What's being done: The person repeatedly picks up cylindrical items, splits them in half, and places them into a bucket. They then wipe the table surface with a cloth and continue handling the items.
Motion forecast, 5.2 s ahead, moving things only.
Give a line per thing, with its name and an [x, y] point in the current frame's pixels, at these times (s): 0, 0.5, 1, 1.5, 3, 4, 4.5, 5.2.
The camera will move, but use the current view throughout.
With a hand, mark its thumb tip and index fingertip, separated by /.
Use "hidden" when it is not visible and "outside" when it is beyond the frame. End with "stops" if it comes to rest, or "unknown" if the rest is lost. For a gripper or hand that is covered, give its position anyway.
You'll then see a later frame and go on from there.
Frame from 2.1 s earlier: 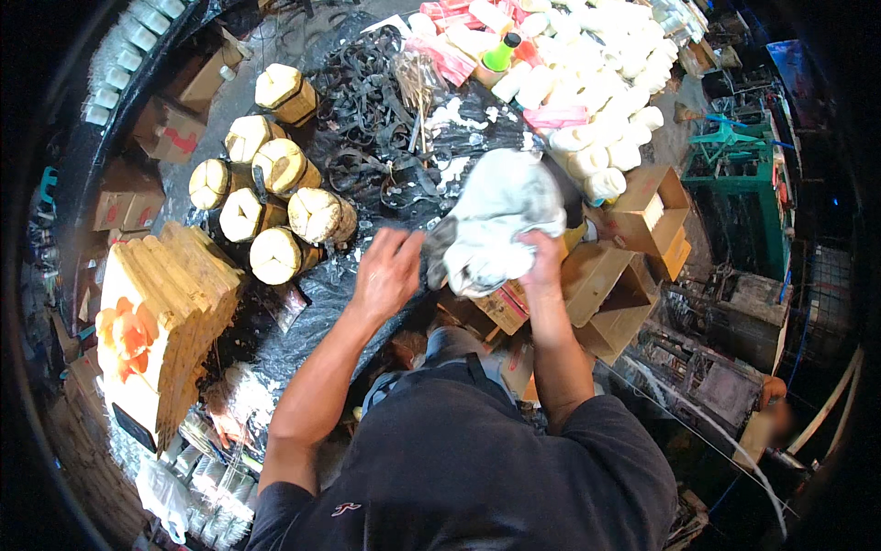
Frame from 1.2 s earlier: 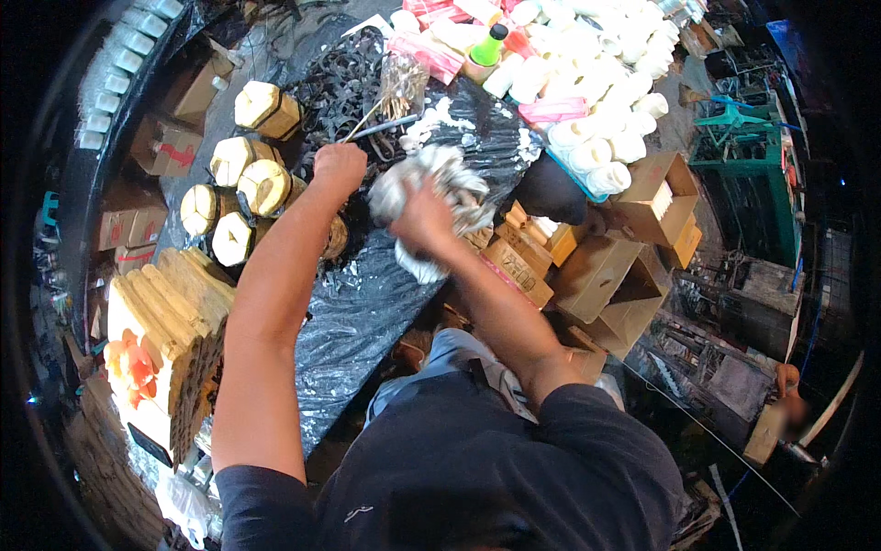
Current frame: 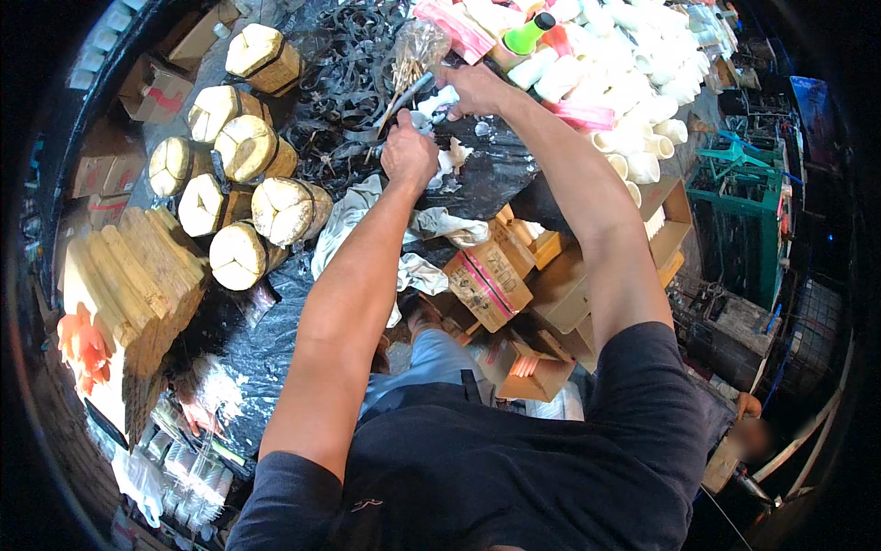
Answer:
white cloth rag: [369, 241] [369, 241] [369, 241] [369, 241] [480, 134] [324, 299] stops
flat pink and silver scraper: [257, 302] [257, 302] [257, 302] [257, 302] [257, 302] [307, 343] [528, 140] [500, 117]
white wax scraps: [438, 110] [446, 182] [353, 287] [276, 385] hidden hidden hidden hidden
left hand: [427, 134]/[406, 119] [399, 220]/[391, 217] [386, 286]/[374, 271] [372, 336]/[353, 309] [377, 351]/[364, 326] [315, 383]/[298, 363] [466, 264]/[459, 224] [461, 284]/[458, 237]
right hand: [453, 119]/[442, 89] [460, 167]/[453, 134] [454, 184]/[454, 163] [360, 308]/[354, 295] [451, 123]/[472, 89] [316, 357]/[315, 333] [532, 129]/[538, 123] [505, 111]/[525, 105]

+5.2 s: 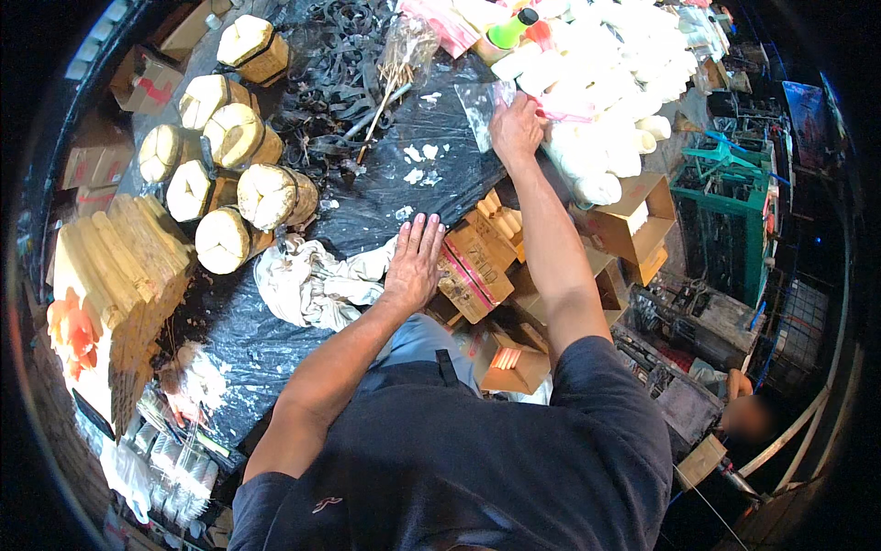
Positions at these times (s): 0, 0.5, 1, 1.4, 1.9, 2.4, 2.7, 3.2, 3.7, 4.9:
white cloth rag: [319, 281] [319, 281] [319, 281] [319, 281] [319, 281] [319, 281] [319, 281] [319, 281] [319, 281] [295, 281]
flat pink and silver scraper: [485, 110] [431, 145] [424, 160] [374, 164] [441, 138] [450, 179] [501, 193] [504, 180] [503, 156] [514, 102]
left hand: [441, 273]/[439, 226] [435, 277]/[436, 236] [410, 281]/[392, 239] [403, 305]/[382, 264] [389, 312]/[370, 274] [394, 303]/[374, 266] [452, 220]/[447, 193] [454, 190]/[458, 165] [452, 191]/[457, 165] [362, 266]/[352, 239]
right hand: [490, 104]/[510, 99] [435, 139]/[452, 120] [424, 153]/[447, 141] [367, 182]/[385, 163] [442, 129]/[466, 122] [457, 169]/[472, 162] [511, 191]/[513, 189] [514, 178]/[517, 177] [517, 153]/[523, 156] [510, 109]/[516, 107]

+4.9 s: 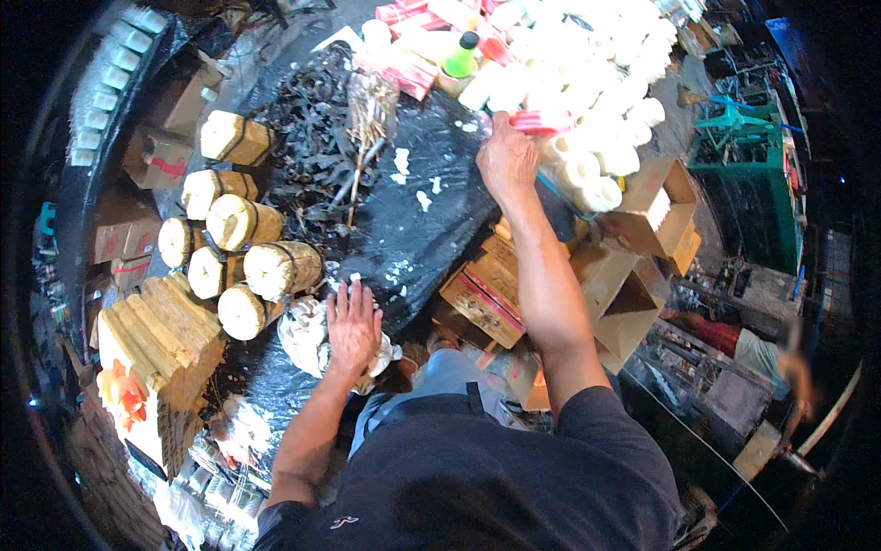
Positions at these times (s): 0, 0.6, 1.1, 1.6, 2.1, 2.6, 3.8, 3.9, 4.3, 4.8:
white cloth rag: [314, 337] [283, 368] stops
flat pink and silver scraper: [490, 129] [410, 159] [364, 229] [336, 157] [397, 196] stops
clear tub of small sticks: [370, 106] [370, 106] [370, 106] [370, 106] [370, 106] [381, 115] [415, 132] [417, 130] [421, 129] [425, 127]
long thin wooden stick: [355, 186] [355, 186] [355, 186] [355, 186] [355, 186] hidden [410, 99] [405, 96] [374, 77] [374, 77]
clear plastic lid: hidden hidden hidden hidden hidden hidden hidden hidden [373, 141] [301, 53]
left hand: [378, 314]/[366, 291] [326, 367]/[309, 350] [336, 364]/[316, 346] [338, 363]/[319, 349] [371, 331]/[358, 314] [361, 157]/[357, 152] [381, 88]/[378, 91] [385, 83]/[387, 81] [368, 156]/[358, 134] [305, 67]/[301, 67]
right hand: [486, 138]/[493, 134] [419, 182]/[407, 164] [361, 235]/[373, 228] [338, 149]/[337, 146] [373, 168]/[375, 126] [393, 122]/[388, 91] [433, 131]/[425, 122] [435, 132]/[425, 122] [439, 136]/[437, 124] [443, 136]/[444, 120]

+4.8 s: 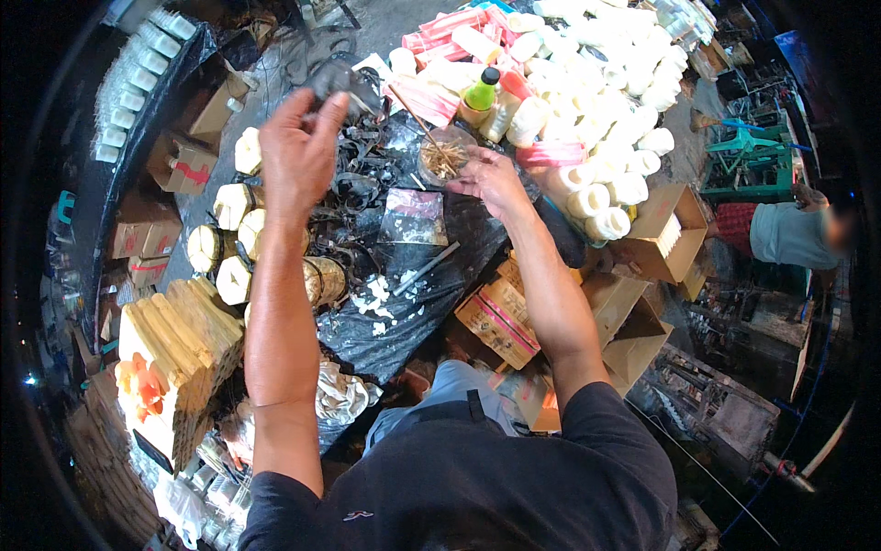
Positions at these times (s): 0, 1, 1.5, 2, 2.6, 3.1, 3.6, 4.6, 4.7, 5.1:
flat pink and silver scraper: [414, 216] [414, 216] [414, 216] [414, 216] [414, 216] [419, 221] [446, 160] stops
clear tub of small sticks: [446, 156] [482, 163] [490, 171] [463, 187] [291, 391] [242, 389] stops
long thin wooden stick: [418, 121] [447, 127] [462, 148] [354, 201] hidden hidden hidden hidden hidden hidden
clear plastic lid: [335, 83] [406, 134] stops
black rubber strap: hidden hidden hidden hidden hidden [357, 261] [357, 261] [357, 261] [312, 200] [303, 126]
left hand: [341, 99]/[335, 98] [415, 182]/[417, 174] [401, 195]/[402, 190] [435, 202]/[443, 184] [311, 411]/[302, 403] [259, 392]/[243, 390] [264, 405]/[237, 405] [345, 371]/[325, 360] [347, 368]/[328, 356] [352, 378]/[337, 369]
right hand: [463, 165]/[465, 149] [499, 174]/[499, 161] [503, 184]/[502, 173] [476, 203]/[479, 181] [335, 382]/[328, 352] [441, 242]/[438, 214] [407, 209]/[397, 176] [358, 207]/[346, 196] [350, 215]/[336, 206] [342, 111]/[327, 109]

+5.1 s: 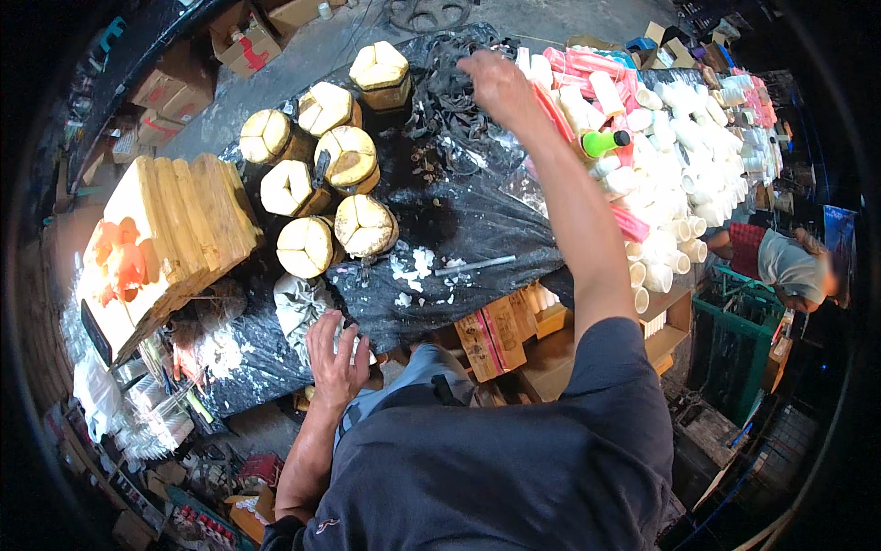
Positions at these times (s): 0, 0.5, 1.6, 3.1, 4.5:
flat pink and silver scraper: [542, 185] [542, 185] [542, 185] [510, 197] [513, 157]
worn yellow banded mold: [366, 226] [365, 225] [413, 124] [400, 117] [400, 117]
left hand: [362, 340]/[356, 326] [372, 271]/[383, 227] [406, 125]/[424, 87] [446, 124]/[450, 122] [442, 115]/[445, 109]
right hand: [478, 81]/[463, 71] [463, 276]/[462, 254] [477, 156]/[472, 141] [505, 196]/[525, 192] [518, 148]/[538, 152]

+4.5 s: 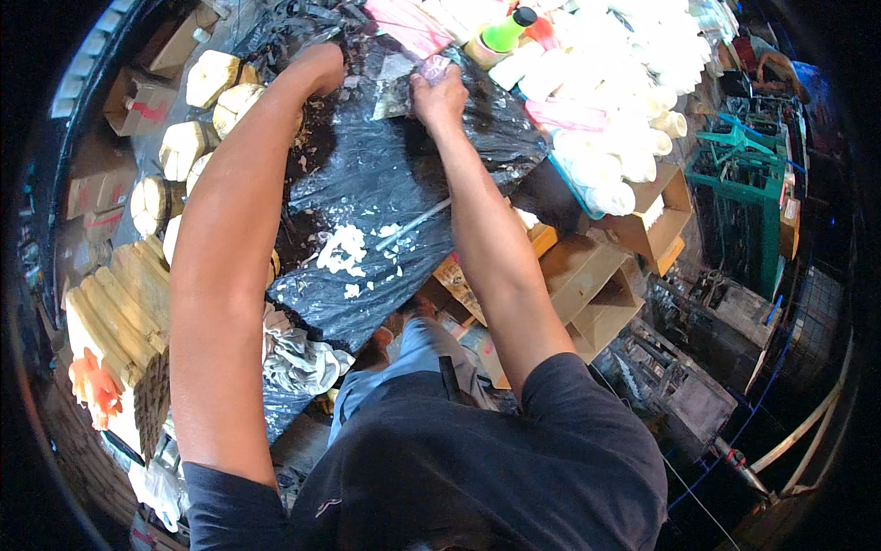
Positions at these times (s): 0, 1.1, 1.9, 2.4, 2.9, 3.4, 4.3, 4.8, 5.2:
white cloth rag: [300, 358] [300, 358] [300, 358] [300, 358] [300, 358] [300, 358] [300, 358] [300, 358] [259, 349]
flat pink and silver scraper: [407, 88] [440, 77] [369, 143] [331, 160] [314, 212] [304, 190] [380, 224] [308, 266] [295, 245]
gray metal rod: [413, 225] [413, 225] [413, 225] [413, 225] [413, 225] [413, 225] [342, 130] [341, 141] [341, 141]
left hand: [323, 80]/[326, 72] [355, 139]/[353, 110] [328, 77]/[331, 60] [301, 233]/[306, 196] [333, 269]/[319, 243] [348, 274]/[324, 250] [334, 161]/[326, 154] [388, 324]/[405, 322] [309, 358]/[297, 340]
right hand: [415, 77]/[442, 71] [458, 77]/[481, 82] [380, 146]/[392, 125] [337, 161]/[338, 139] [335, 200]/[332, 192] [327, 197]/[317, 183] [395, 225]/[400, 199] [331, 280]/[327, 257] [314, 246]/[316, 235]

